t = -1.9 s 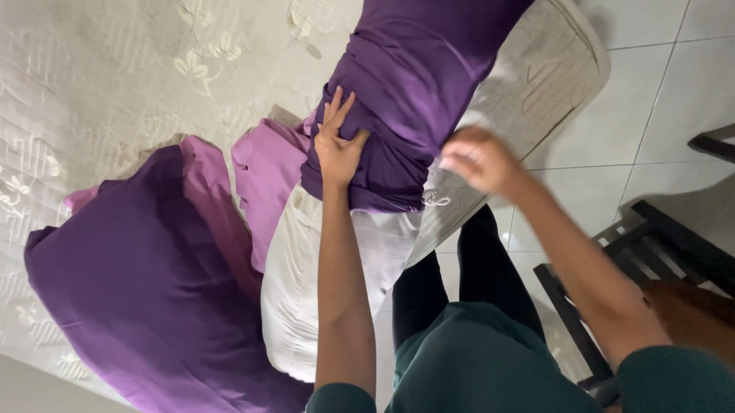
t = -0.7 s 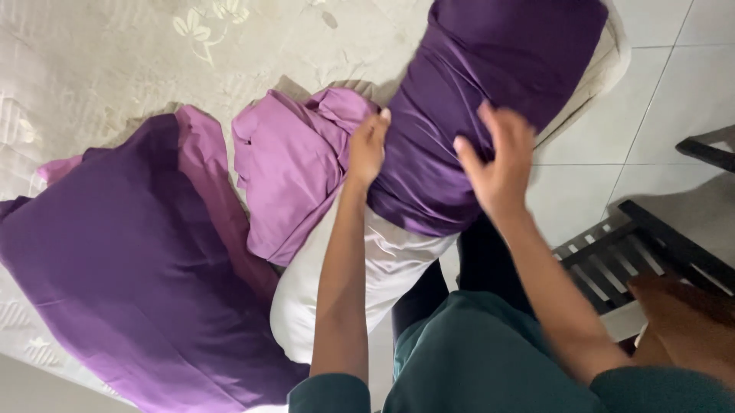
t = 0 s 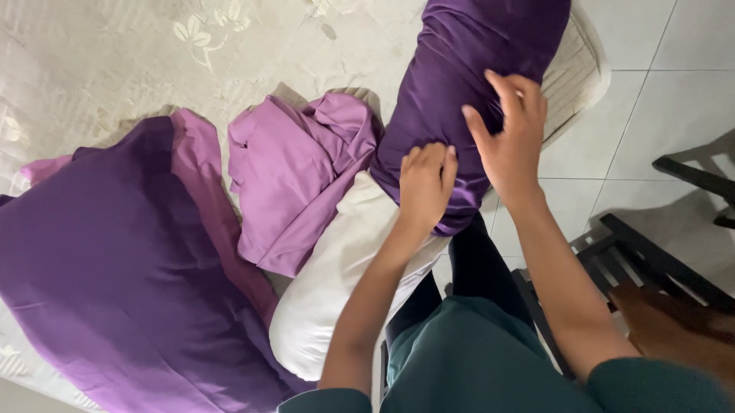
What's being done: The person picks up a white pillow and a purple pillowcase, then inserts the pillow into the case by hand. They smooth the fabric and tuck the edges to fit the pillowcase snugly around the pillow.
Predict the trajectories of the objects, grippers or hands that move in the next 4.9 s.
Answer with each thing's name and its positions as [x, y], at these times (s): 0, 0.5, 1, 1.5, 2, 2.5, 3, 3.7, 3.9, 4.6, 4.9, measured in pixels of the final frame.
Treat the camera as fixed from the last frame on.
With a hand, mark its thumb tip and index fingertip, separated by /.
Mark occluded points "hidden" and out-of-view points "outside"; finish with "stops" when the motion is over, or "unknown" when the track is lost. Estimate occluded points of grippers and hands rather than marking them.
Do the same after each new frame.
white bolster pillow: [342, 264] [319, 286] [358, 264] [354, 292] [308, 336] [303, 363] [302, 363] [287, 364] [287, 363] [312, 287] [364, 280]
purple bolster pillowcase: [465, 86] [470, 85] [457, 94] [433, 95] [364, 102] [333, 182] [420, 94] [383, 104] [375, 104] [428, 109] [473, 117]
left hand: [452, 152]/[446, 165] [400, 113]/[403, 118] [368, 164]/[362, 153] [378, 247]/[359, 244] [381, 278]/[367, 285] [375, 299]/[369, 302] [377, 305]/[378, 311] [339, 285]/[334, 307] [326, 276]/[328, 300] [341, 194]/[346, 211] [379, 203]/[375, 209]
right hand: [465, 108]/[485, 75] [425, 146]/[426, 142] [448, 172]/[477, 152] [440, 194]/[440, 183] [439, 239]/[442, 171] [344, 307]/[348, 296] [361, 170]/[365, 175] [422, 240]/[438, 179] [429, 196]/[441, 165] [412, 222]/[416, 209] [465, 177]/[483, 155]

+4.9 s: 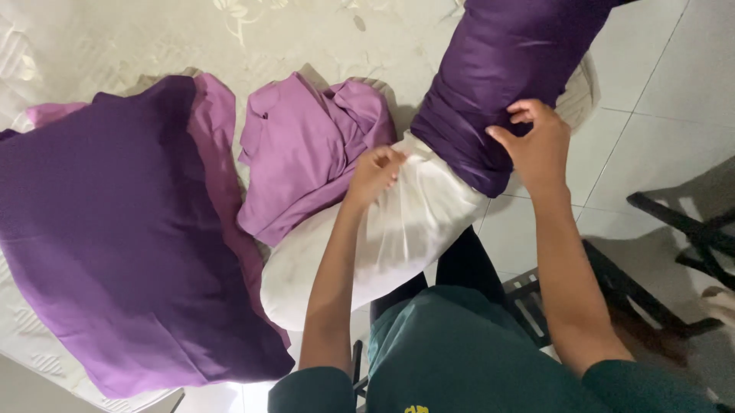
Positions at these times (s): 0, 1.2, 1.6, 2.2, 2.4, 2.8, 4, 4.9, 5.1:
white bolster pillow: [379, 229] [358, 198] [328, 186] [356, 203] [354, 199] [370, 197] [398, 217] [335, 234] [352, 223]
purple bolster pillowcase: [505, 80] [428, 76] [424, 74] [450, 89] [457, 79] [437, 79] [448, 78] [433, 111] [420, 108]
left hand: [404, 158]/[399, 164] [371, 125]/[363, 74] [421, 167]/[397, 141] [388, 132]/[368, 105] [382, 142]/[344, 142] [351, 148]/[345, 174] [417, 139]/[402, 118] [406, 199]/[369, 142] [379, 169]/[352, 110]
right hand: [490, 135]/[509, 116] [470, 149]/[478, 119] [461, 123]/[461, 117] [448, 182]/[458, 169] [417, 147]/[439, 118] [410, 145]/[417, 135] [455, 124]/[462, 123] [401, 206]/[410, 197] [425, 180]/[425, 158]

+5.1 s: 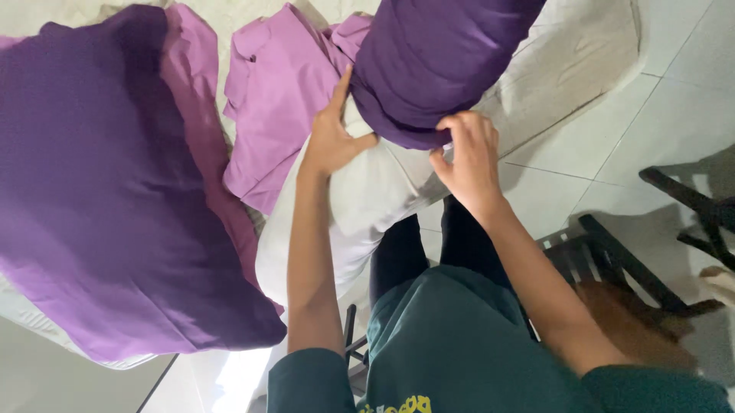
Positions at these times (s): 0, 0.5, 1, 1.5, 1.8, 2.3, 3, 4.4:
white bolster pillow: [350, 201] [321, 196] [364, 169] [352, 170] [324, 181] [369, 192] [358, 220] [346, 208]
purple bolster pillowcase: [436, 63] [426, 49] [433, 38] [447, 40] [430, 50] [448, 49] [420, 75] [414, 90]
left hand: [383, 138]/[353, 64] [411, 150]/[361, 111] [388, 103]/[347, 60] [475, 182]/[437, 136] [422, 163]/[377, 133] [355, 139]/[348, 106] [383, 133]/[387, 123] [333, 132]/[327, 100]
right hand: [437, 152]/[438, 127] [462, 116]/[457, 122] [471, 106]/[473, 103] [488, 100]/[492, 85] [455, 153]/[454, 120] [428, 118]/[442, 103] [414, 152]/[408, 135] [417, 185]/[419, 183]

